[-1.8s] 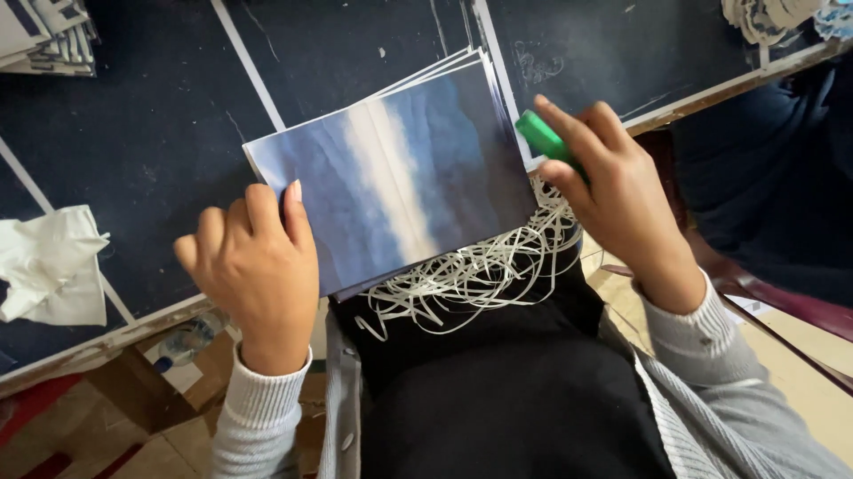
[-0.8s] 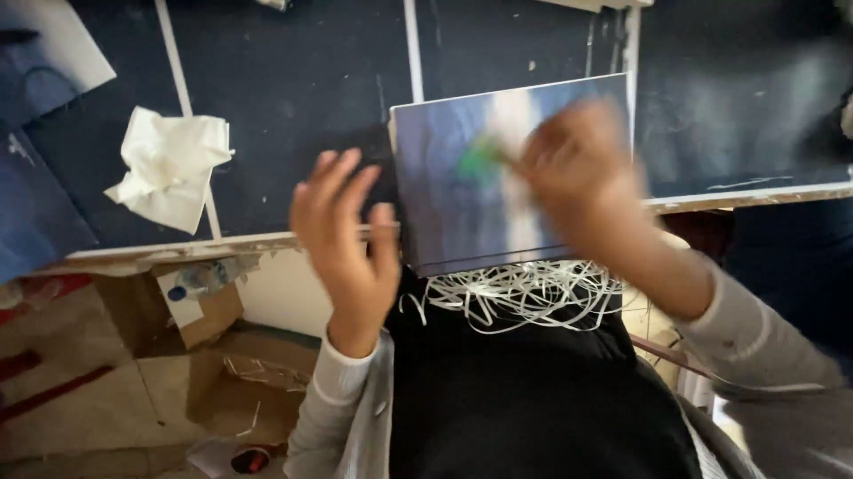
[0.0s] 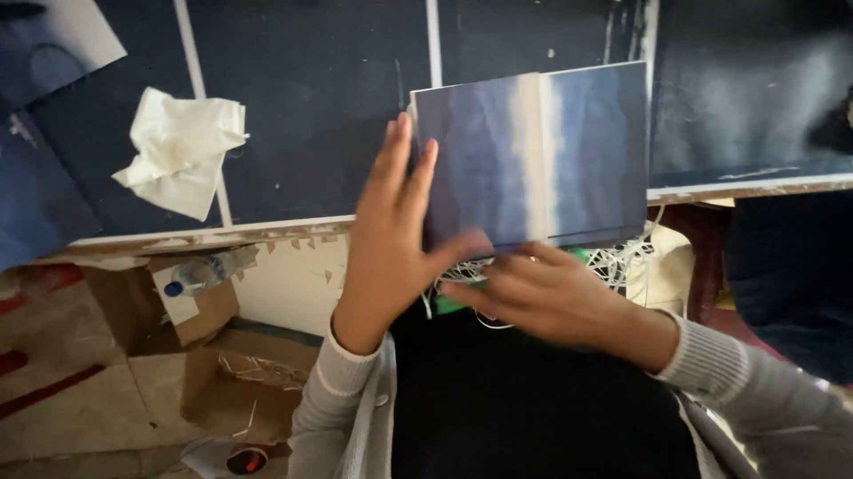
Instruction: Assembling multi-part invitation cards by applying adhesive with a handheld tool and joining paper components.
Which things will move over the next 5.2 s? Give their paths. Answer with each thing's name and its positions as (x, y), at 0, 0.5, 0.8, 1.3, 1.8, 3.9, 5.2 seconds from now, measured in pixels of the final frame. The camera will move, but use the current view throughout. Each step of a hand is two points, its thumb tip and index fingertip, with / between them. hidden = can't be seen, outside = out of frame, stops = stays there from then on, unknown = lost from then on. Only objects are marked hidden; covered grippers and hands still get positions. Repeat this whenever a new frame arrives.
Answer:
green utility knife: (507, 282) (579, 171) (564, 123) (538, 43) (631, 188) (585, 261) (554, 287)
blue and white gatefold invitation card: (530, 160) (511, 170) (549, 163) (545, 149) (542, 151) hidden hidden
blue and white gatefold invitation card: hidden hidden outside outside outside hidden (520, 135)
blue cover board with brown backing: hidden hidden hidden hidden outside (568, 157) outside
left hand: (469, 229)/(430, 146) (437, 238)/(419, 216) (447, 240)/(429, 226) (449, 228)/(427, 195) (453, 229)/(433, 188) unknown
right hand: (487, 280)/(478, 287) (533, 209)/(611, 137) (772, 139)/outside (542, 112)/(546, 82) (670, 215)/(649, 182) (578, 240)/(563, 211) (529, 247)/(521, 232)

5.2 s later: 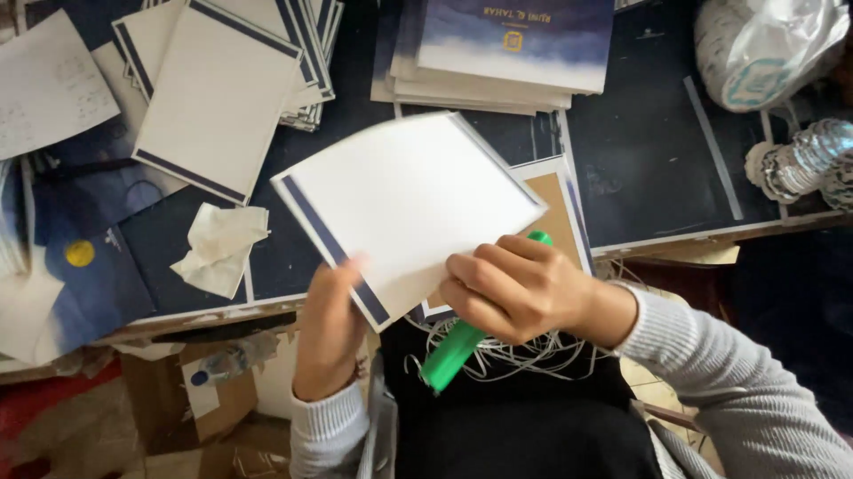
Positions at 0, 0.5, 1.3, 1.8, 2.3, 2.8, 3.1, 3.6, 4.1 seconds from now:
green utility knife: (477, 323) (468, 310) (652, 253) (593, 343) (657, 300) (658, 287) (659, 279) (661, 266) (591, 221)
blue and white gatefold invitation card: (407, 213) (476, 179) (460, 295) (101, 281) (331, 238) (660, 140) (630, 232) (507, 226) (493, 192)
left hand: (366, 278)/(355, 253) (418, 278)/(413, 278) (409, 291)/(410, 270) (99, 345)/(83, 351) (449, 277)/(447, 291) (371, 277)/(358, 251) (459, 258)/(473, 223) (426, 266)/(401, 294) (409, 244)/(399, 262)
right hand: (451, 292)/(452, 284) (464, 268)/(472, 278) (574, 292)/(584, 284) (576, 361)/(578, 359) (618, 354)/(604, 279) (787, 198)/(802, 200) (744, 218)/(776, 192) (597, 259)/(630, 209) (566, 212)/(572, 174)

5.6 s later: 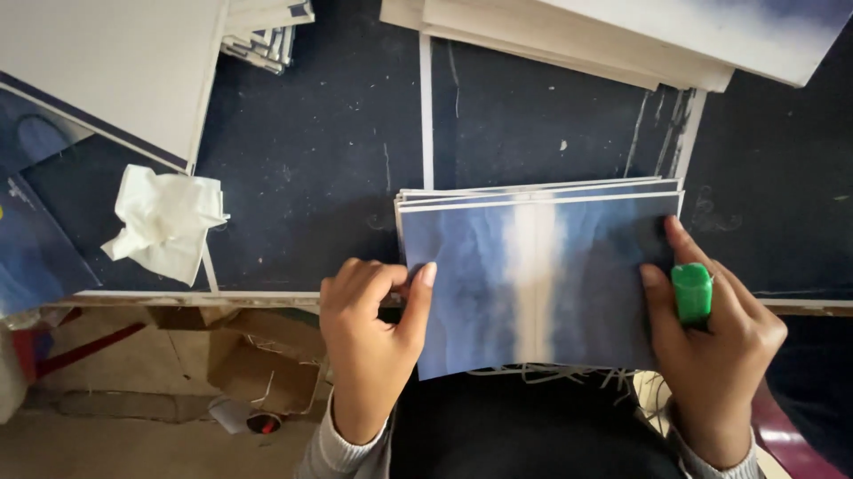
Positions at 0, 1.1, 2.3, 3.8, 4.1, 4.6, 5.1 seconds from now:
green utility knife: (693, 295) (684, 288) (762, 300) (452, 379) (422, 218) (538, 355) (640, 324)
blue and white gatefold invitation card: (540, 286) (537, 279) (534, 280) (527, 299) (527, 299) (527, 299) (496, 299)
left hand: (430, 268)/(411, 301) (432, 262)/(414, 291) (424, 246)/(402, 288) (367, 276)/(353, 313) (318, 306)/(324, 333) (479, 381)/(418, 285) (400, 339)/(385, 336)
right hand: (652, 261)/(673, 229) (658, 264)/(675, 226) (671, 305)/(670, 286) (469, 345)/(410, 364) (417, 222)/(369, 219) (545, 383)/(559, 364) (550, 328)/(692, 302)

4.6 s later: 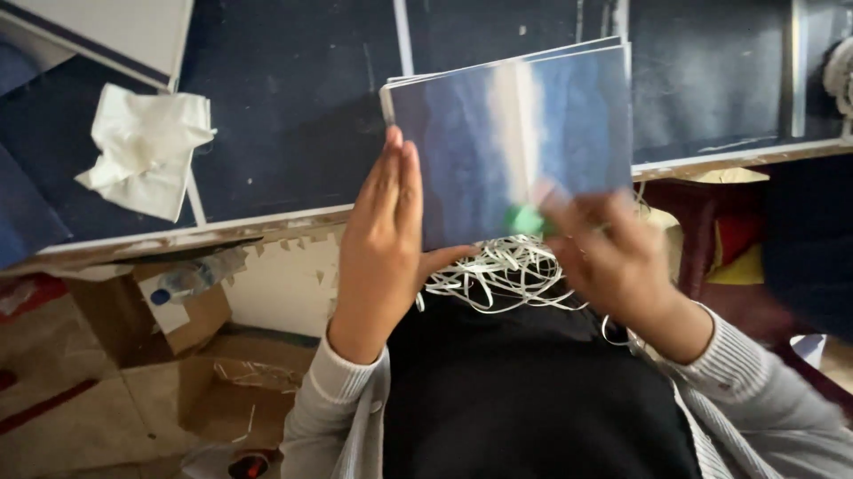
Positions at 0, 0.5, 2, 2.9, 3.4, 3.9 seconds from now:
green utility knife: (530, 221) (615, 143) (600, 158) hidden hidden outside
blue and white gatefold invitation card: (513, 146) (486, 157) (548, 144) (522, 142) stops
blue and white gatefold invitation card: (107, 29) (107, 29) (107, 29) (107, 29) outside outside
left hand: (481, 253)/(412, 150) (399, 230)/(384, 229) (478, 233)/(441, 186) (530, 202)/(528, 171) (143, 14)/(44, 63) (10, 2)/outside
right hand: (542, 247)/(551, 221) (538, 184)/(653, 98) (632, 217)/(590, 167) unknown

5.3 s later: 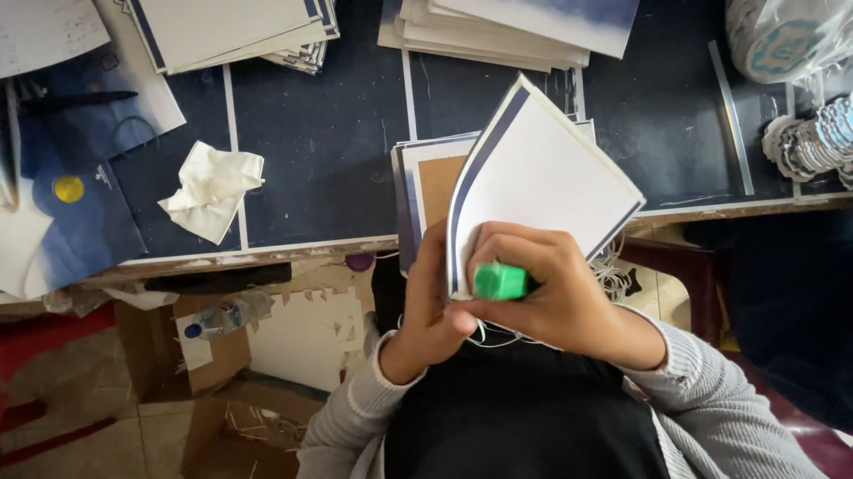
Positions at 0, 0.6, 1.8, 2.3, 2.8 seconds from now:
green utility knife: (503, 282) (540, 268) (636, 286) (646, 273) hidden
blue and white gatefold invitation card: (540, 186) (531, 196) (72, 258) (243, 122) (691, 95)
left hand: (467, 322)/(472, 212) (457, 284)/(491, 251) outside (322, 250)/(330, 242) (490, 228)/(496, 186)
right hand: (448, 304)/(475, 292) (478, 328)/(509, 307) (613, 317)/(616, 311) (601, 327)/(585, 252) (778, 171)/(816, 149)

